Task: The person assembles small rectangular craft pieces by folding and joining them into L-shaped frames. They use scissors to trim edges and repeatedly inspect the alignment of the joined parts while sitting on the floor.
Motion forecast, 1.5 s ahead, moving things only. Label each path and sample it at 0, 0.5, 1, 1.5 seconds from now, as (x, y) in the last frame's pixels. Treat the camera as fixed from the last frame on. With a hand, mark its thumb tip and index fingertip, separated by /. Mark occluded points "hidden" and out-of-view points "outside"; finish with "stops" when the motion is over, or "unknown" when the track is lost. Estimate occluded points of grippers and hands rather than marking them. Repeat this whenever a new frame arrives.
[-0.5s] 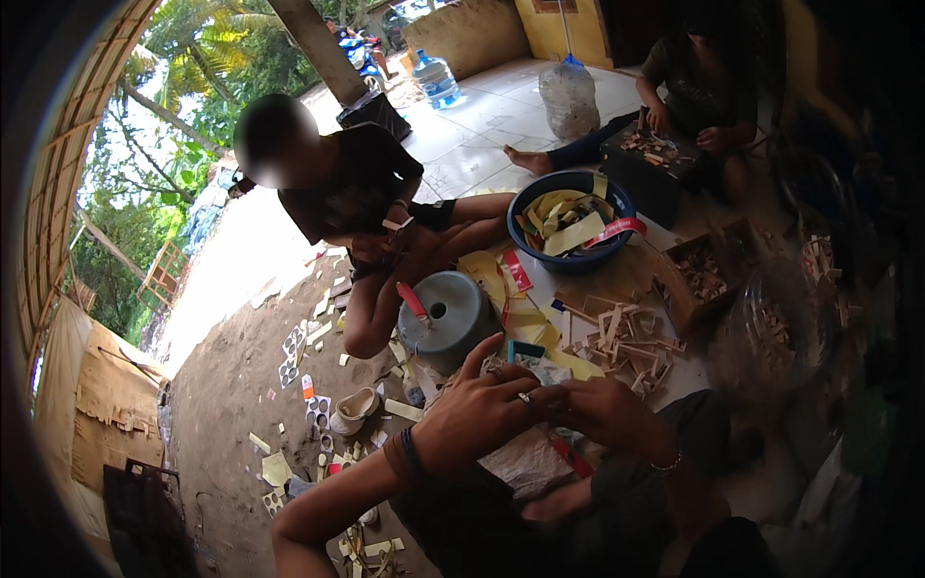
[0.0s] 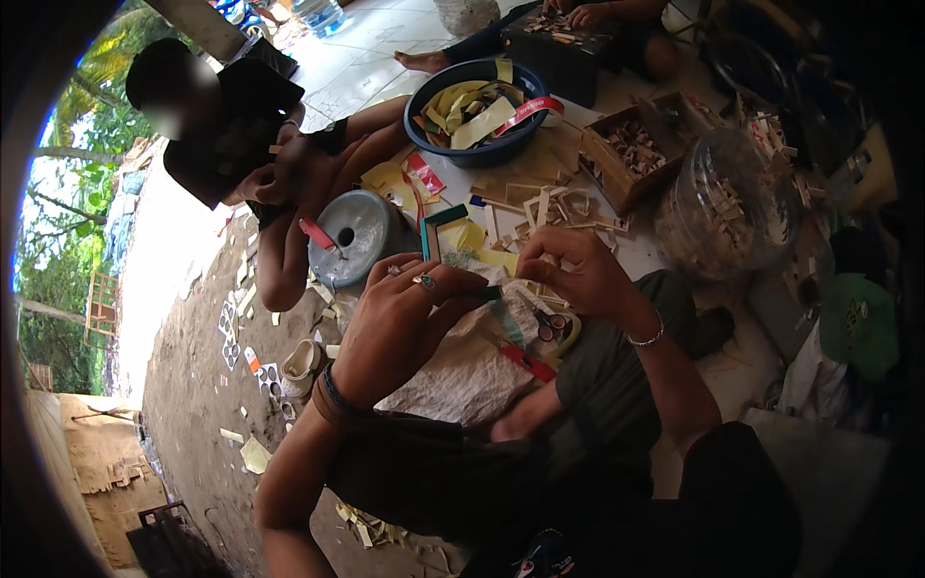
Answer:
teal folded craft frame piece: (486, 293) (454, 264) (457, 247) (466, 284)
dark-handled scissors: (545, 319) (543, 322) (553, 293) (551, 253)
left hand: (469, 306)/(483, 289) (421, 271)/(424, 244) (420, 271)/(415, 233) (412, 278)/(408, 232)
right hand: (526, 274)/(528, 270) (548, 342)/(558, 332) (547, 316)/(551, 293) (516, 270)/(541, 234)

